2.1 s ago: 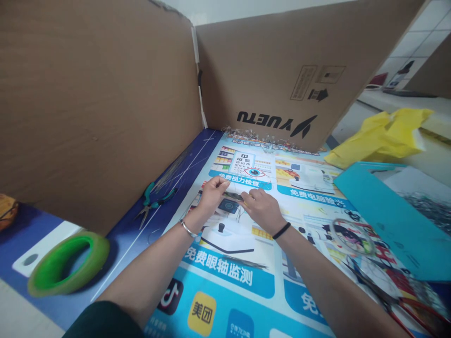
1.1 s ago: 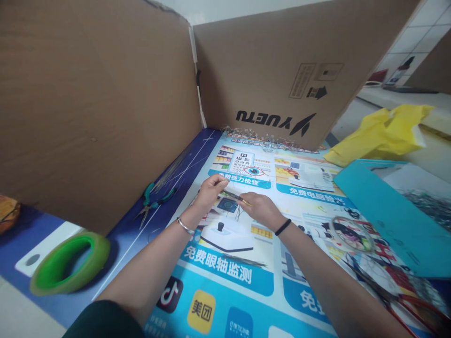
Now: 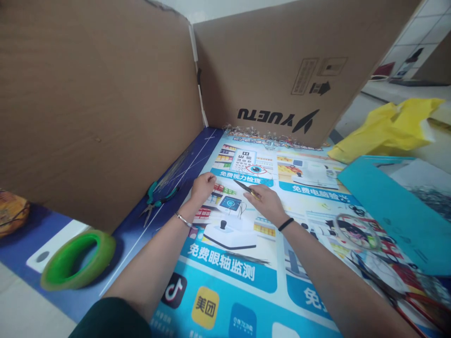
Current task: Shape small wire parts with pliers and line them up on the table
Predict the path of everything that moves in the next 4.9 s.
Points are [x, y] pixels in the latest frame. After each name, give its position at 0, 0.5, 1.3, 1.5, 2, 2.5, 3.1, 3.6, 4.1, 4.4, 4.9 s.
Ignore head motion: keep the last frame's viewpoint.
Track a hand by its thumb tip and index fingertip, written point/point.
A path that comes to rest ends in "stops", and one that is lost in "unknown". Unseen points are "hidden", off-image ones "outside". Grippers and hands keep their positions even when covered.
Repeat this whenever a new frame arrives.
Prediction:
left hand: [214, 180]/[216, 182] [234, 198]/[233, 201] [213, 192]/[214, 193] [214, 190]/[214, 193] [212, 188]/[212, 191] [234, 201]/[235, 202] [242, 191]/[239, 195] [239, 188]/[235, 192] [240, 189]/[236, 192] [241, 191]/[237, 193] [218, 181]/[216, 183]
right hand: [246, 194]/[247, 190] [248, 191]/[248, 188] [243, 197]/[245, 191] [244, 196]/[250, 192] [247, 194]/[251, 189] [246, 190]/[243, 196] [244, 192]/[243, 196] [242, 196]/[244, 202] [243, 193]/[243, 197] [242, 194]/[242, 198] [244, 204]/[246, 206]

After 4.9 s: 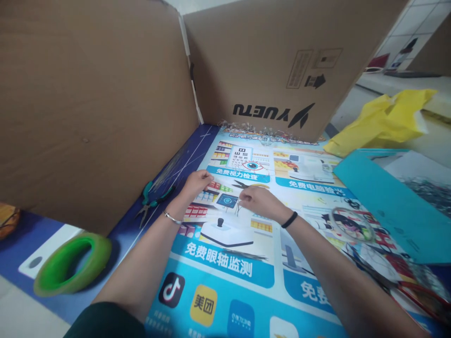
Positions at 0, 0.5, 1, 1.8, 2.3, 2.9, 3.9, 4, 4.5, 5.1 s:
small yellow-handled pliers: [246, 187] [246, 187] [246, 187] [246, 187] [246, 187] [242, 189] [238, 188] stops
small thin wire piece: hidden hidden [234, 196] [239, 188] [234, 181] [224, 180] [227, 184] stops
left hand: [214, 179]/[212, 181] [212, 180]/[211, 181] [229, 194]/[230, 197] [239, 189]/[238, 190] [229, 179]/[227, 183] [221, 177]/[219, 179] stops
right hand: [240, 202]/[242, 203] [240, 204]/[240, 204] [240, 200]/[236, 202] [242, 187]/[240, 187] [250, 198]/[250, 186] [242, 195]/[247, 191] [244, 197]/[241, 185] stops

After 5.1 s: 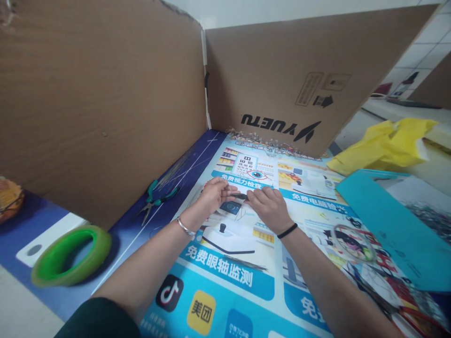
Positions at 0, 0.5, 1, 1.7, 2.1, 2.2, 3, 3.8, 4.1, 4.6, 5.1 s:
small yellow-handled pliers: [243, 196] [245, 197] [246, 199] [243, 198] [239, 200] [239, 200] [239, 201] [240, 201] [240, 204] [254, 194] [251, 193]
small thin wire piece: [233, 193] [233, 191] [234, 192] [235, 194] [234, 197] [234, 197] [234, 197] [231, 194] [232, 195] [237, 189] [242, 196]
left hand: [229, 182]/[226, 184] [232, 180]/[228, 185] [235, 182]/[231, 186] [234, 186]/[228, 187] [236, 188]/[230, 189] [236, 189]/[231, 190] [236, 190]/[230, 191] [238, 183]/[231, 187] [239, 187]/[233, 190] [237, 187]/[235, 191] [242, 193]/[239, 196]
right hand: [248, 201]/[248, 194] [247, 203]/[252, 200] [247, 203]/[250, 201] [248, 201]/[247, 194] [250, 203]/[241, 197] [249, 203]/[240, 197] [248, 203]/[240, 198] [241, 206]/[246, 203] [240, 207]/[244, 205] [247, 195]/[247, 197] [245, 197]/[249, 203]

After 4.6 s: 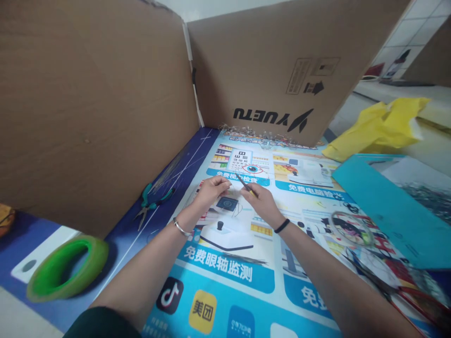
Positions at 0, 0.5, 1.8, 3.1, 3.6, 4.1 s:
small thin wire piece: [231, 186] [237, 192] [204, 183] hidden hidden hidden
left hand: [232, 183]/[230, 188] [236, 189]/[234, 192] [204, 183]/[203, 185] [224, 193]/[221, 195] [227, 202]/[226, 204] [227, 201]/[225, 201]

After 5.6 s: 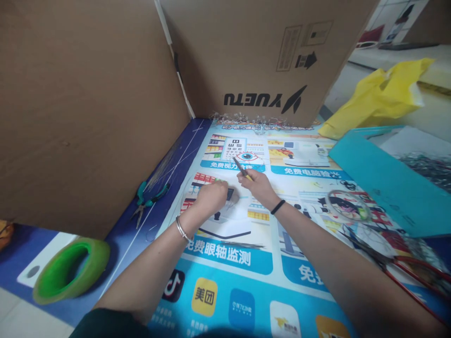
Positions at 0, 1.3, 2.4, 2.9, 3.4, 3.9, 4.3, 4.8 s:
small yellow-handled pliers: [244, 173] [239, 179] [243, 174] [237, 179] [236, 180] stops
small thin wire piece: hidden [235, 185] [219, 168] [220, 177] [220, 180] stops
left hand: [222, 189]/[222, 190] [236, 183]/[233, 189] [214, 167]/[211, 171] [213, 169]/[209, 171] [215, 171]/[213, 172] stops

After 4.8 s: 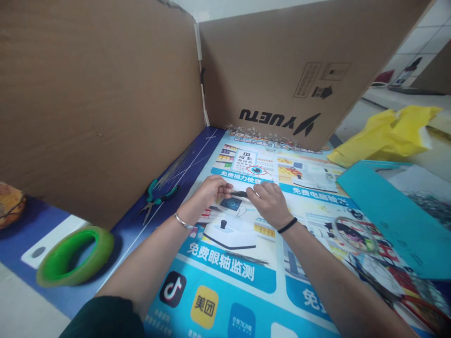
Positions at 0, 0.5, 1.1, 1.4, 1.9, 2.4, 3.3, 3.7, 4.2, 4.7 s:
right hand: [253, 195]/[247, 193] [250, 195]/[250, 195] [246, 200]/[248, 197] [245, 200]/[247, 198] [248, 196]/[248, 193] [252, 196]/[246, 193] [250, 197]/[245, 194] [250, 195]/[247, 195] [244, 200]/[248, 198] [241, 203]/[245, 207]

